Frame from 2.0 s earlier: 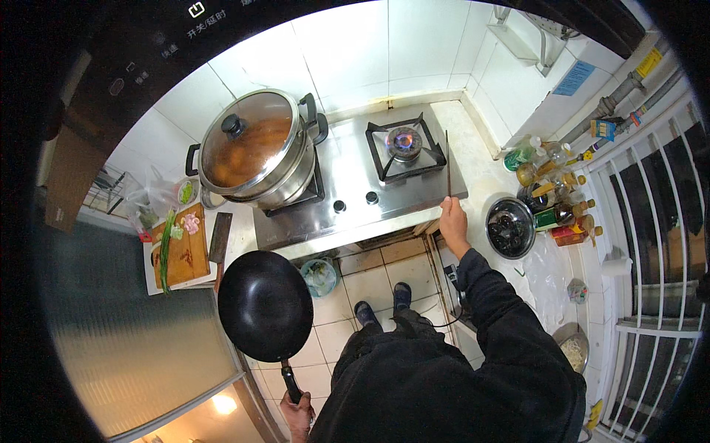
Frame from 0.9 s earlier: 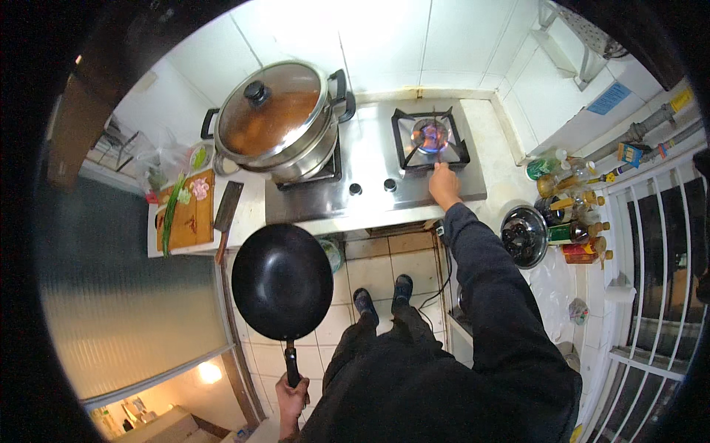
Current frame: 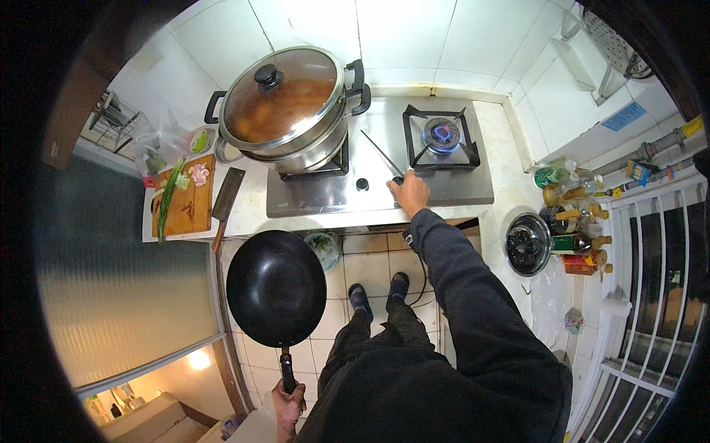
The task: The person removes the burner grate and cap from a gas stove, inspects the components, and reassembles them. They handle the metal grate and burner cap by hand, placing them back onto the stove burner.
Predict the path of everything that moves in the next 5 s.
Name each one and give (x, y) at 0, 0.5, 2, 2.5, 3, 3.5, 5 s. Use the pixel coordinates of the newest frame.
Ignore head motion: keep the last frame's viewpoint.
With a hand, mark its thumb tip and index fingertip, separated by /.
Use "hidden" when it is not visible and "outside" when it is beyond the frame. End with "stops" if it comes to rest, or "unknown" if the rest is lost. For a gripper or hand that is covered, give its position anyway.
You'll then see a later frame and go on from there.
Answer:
black wok: (276, 289) (276, 288) (287, 301) (287, 303) stops
thin dark chopstick: (383, 154) (388, 158) (459, 141) (462, 132) (447, 137) (453, 136) (461, 132)
left hand: (302, 385)/(298, 388) (302, 382)/(297, 385) (308, 384)/(304, 385) (308, 383)/(304, 385) (312, 385)/(308, 386) stops
right hand: (390, 184)/(406, 181) (392, 181)/(412, 185) (455, 173)/(461, 175) (465, 156)/(473, 166) (450, 159)/(463, 168) (461, 159)/(473, 167) (457, 166)/(462, 164)

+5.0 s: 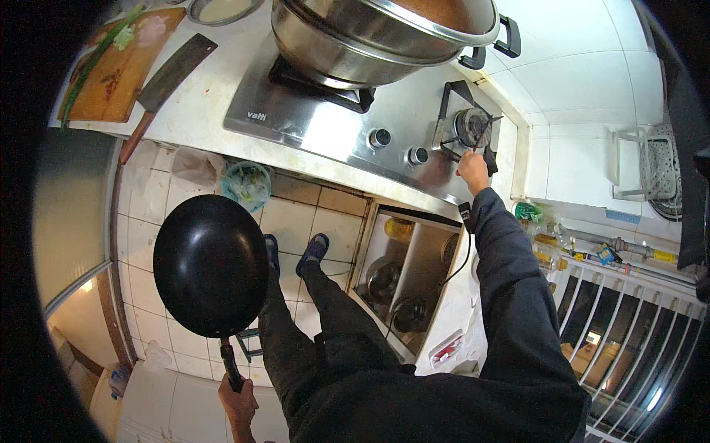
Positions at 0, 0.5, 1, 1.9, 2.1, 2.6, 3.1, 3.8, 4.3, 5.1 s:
black wok: (211, 267) (219, 265) (220, 269) (222, 266) (225, 265) (231, 264) (235, 273) (237, 264) (232, 260) (241, 254)
thin dark chopstick: (483, 133) (481, 134) (488, 150) (531, 154) (508, 189) hidden hidden hidden hidden hidden
left hand: (248, 382)/(243, 384) (252, 381)/(247, 383) (254, 384)/(249, 386) (257, 384)/(252, 387) (260, 383)/(255, 386) (265, 380)/(260, 383) (271, 383)/(266, 386) (267, 378)/(262, 380) (262, 375)/(256, 377) (262, 368)/(257, 371)
right hand: (459, 161)/(464, 161) (463, 157)/(466, 163) (473, 171)/(469, 192) (503, 169)/(492, 176) (489, 198)/(488, 209) (473, 144)/(481, 106) (470, 144)/(480, 105) (473, 148)/(478, 104) (470, 141)/(481, 103) (478, 146)/(476, 105)

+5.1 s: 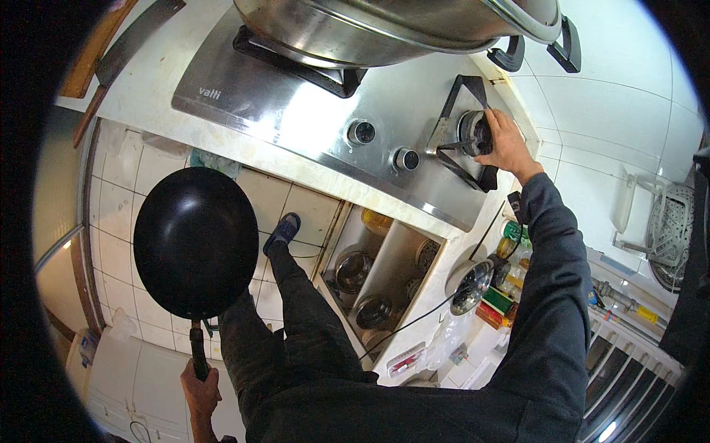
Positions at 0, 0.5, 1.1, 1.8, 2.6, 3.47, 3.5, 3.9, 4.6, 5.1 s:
black wok: (195, 244) (194, 245) (205, 247) (200, 257) (193, 266) (196, 263) (195, 264) (197, 260) (193, 255) (184, 273)
ring-shaped metal burner cap: (478, 132) (479, 129) (483, 130) (491, 133) (501, 136) (497, 132) (495, 132) (492, 131) (480, 133) (480, 133)
left hand: (213, 370)/(207, 372) (214, 370)/(209, 372) (219, 370)/(214, 373) (215, 369)/(211, 365) (209, 359)/(206, 363) (208, 356)/(205, 358) (208, 356)/(205, 358) (209, 353)/(206, 354) (199, 364)/(195, 364) (156, 377)/(147, 370)
right hand: (480, 155)/(488, 108) (470, 153)/(495, 119) (473, 153)/(493, 108) (488, 159)/(500, 110) (496, 160)/(506, 116) (496, 158)/(506, 113) (495, 158)/(505, 113) (494, 157)/(504, 113) (517, 207)/(506, 218) (397, 354)/(395, 354)

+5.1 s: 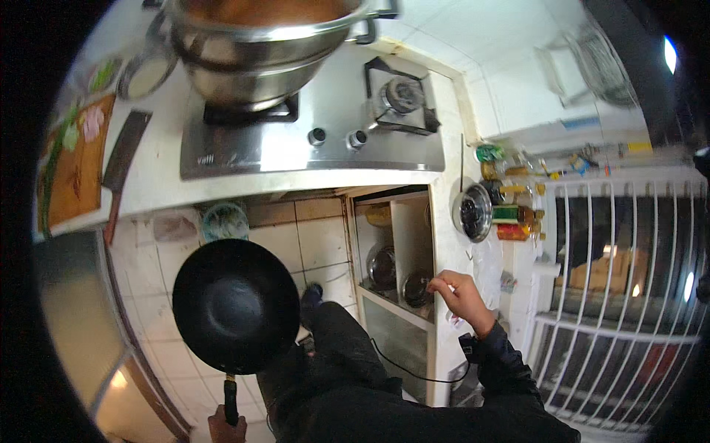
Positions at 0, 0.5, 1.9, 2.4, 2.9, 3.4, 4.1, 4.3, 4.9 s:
black wok: (236, 307) (375, 334) (469, 425) (464, 422) (462, 421) (463, 418) (463, 418) hidden hidden
left hand: (243, 417)/(233, 415) (254, 410)/(240, 400) (437, 428)/(434, 425) (440, 422)/(437, 418) (439, 424)/(436, 419) (433, 415)/(434, 410) (388, 121)/(396, 96) (392, 100)/(399, 68) (385, 101)/(401, 73)
right hand: (434, 283)/(434, 286) (420, 421)/(417, 418) outside outside outside outside (351, 397)/(349, 395) (333, 388)/(328, 388) (339, 362)/(337, 362)

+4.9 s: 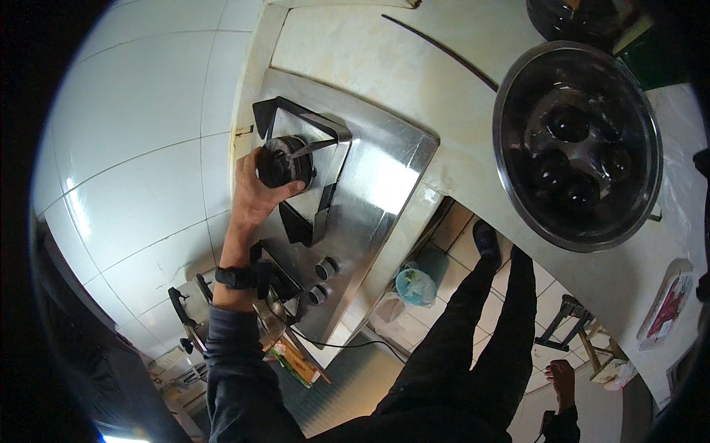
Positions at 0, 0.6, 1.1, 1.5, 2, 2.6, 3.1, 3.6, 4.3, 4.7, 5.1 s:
left hand: (298, 187)/(263, 147) (294, 196)/(259, 144) (294, 192)/(267, 142) (296, 188)/(270, 144) (297, 188)/(266, 146) (301, 177)/(276, 158) (300, 182)/(268, 149) (289, 169)/(266, 151) (303, 169)/(286, 163) (306, 173)/(285, 160) (307, 175)/(284, 160)
right hand: (551, 366)/(552, 364) (554, 362)/(553, 361) (551, 362)/(552, 360) (551, 361)/(551, 360) (549, 355)/(549, 357) (549, 354)/(547, 355) (552, 350)/(549, 352) (549, 346)/(547, 347) (548, 340)/(546, 340) stops

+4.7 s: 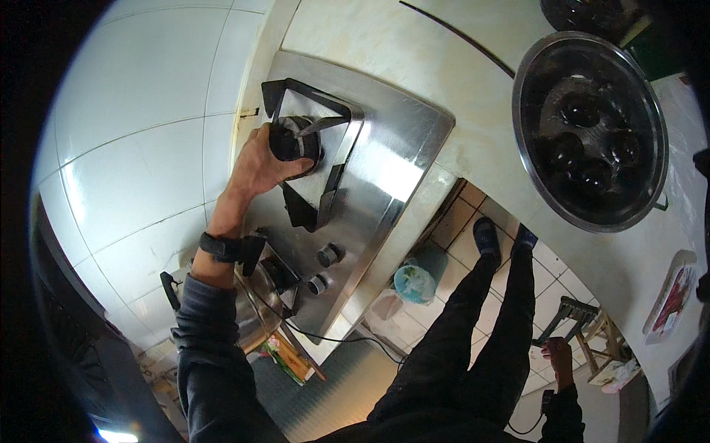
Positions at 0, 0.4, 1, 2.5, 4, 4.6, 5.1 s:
ring-shaped metal burner cap: (293, 144) (291, 143) (292, 143) (294, 147) (259, 324) outside outside
left hand: (313, 153)/(290, 142) (314, 156)/(289, 143) (313, 158)/(286, 136) (270, 136)/(273, 136) (175, 298)/(261, 261) (243, 395)/(279, 406) (240, 425)/(240, 432)
right hand: (548, 340)/(547, 341) (548, 338)/(548, 338) (550, 335)/(547, 338) (555, 333)/(554, 332) (487, 365)/(490, 345) outside outside

